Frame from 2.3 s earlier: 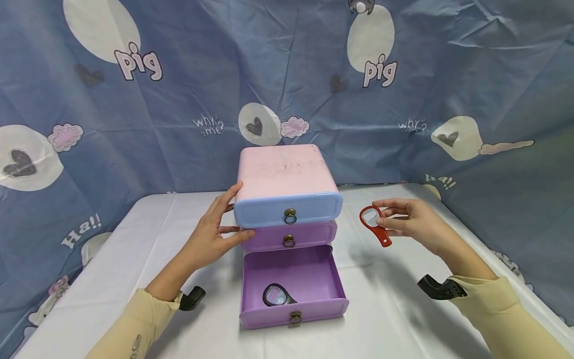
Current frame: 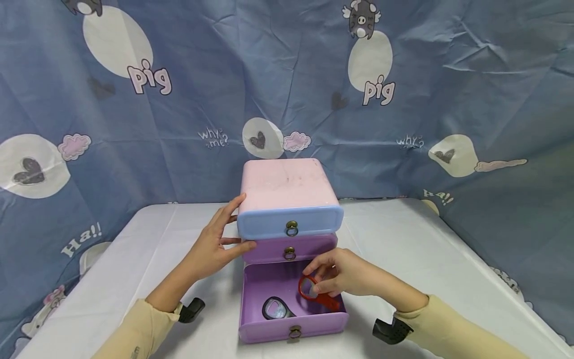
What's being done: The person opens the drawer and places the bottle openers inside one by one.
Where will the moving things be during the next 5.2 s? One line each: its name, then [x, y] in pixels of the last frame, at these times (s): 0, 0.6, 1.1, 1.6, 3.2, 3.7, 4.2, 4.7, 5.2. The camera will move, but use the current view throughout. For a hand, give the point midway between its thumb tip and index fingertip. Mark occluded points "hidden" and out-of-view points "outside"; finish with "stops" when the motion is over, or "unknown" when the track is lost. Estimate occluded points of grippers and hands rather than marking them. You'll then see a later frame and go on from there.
red bottle opener: [315, 293] [306, 302] [307, 307] [305, 302] stops
purple drawer with ring pull: [292, 303] [292, 303] [292, 303] [292, 303] [292, 303] [292, 303] [293, 302] [293, 300] [292, 290]
right hand: [303, 285] [296, 296] [300, 296] [291, 325] [298, 353] [302, 356] unknown

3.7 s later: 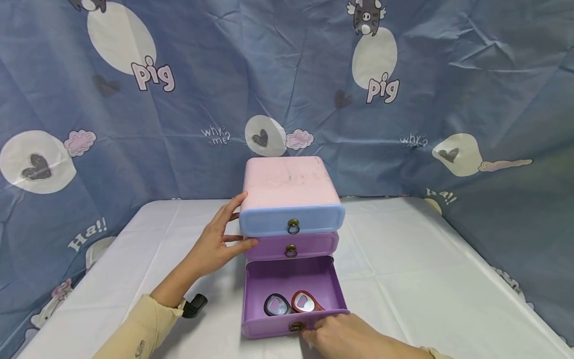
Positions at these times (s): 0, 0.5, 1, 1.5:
purple drawer with ring pull: [294, 299] [294, 298] [294, 297] [293, 287]

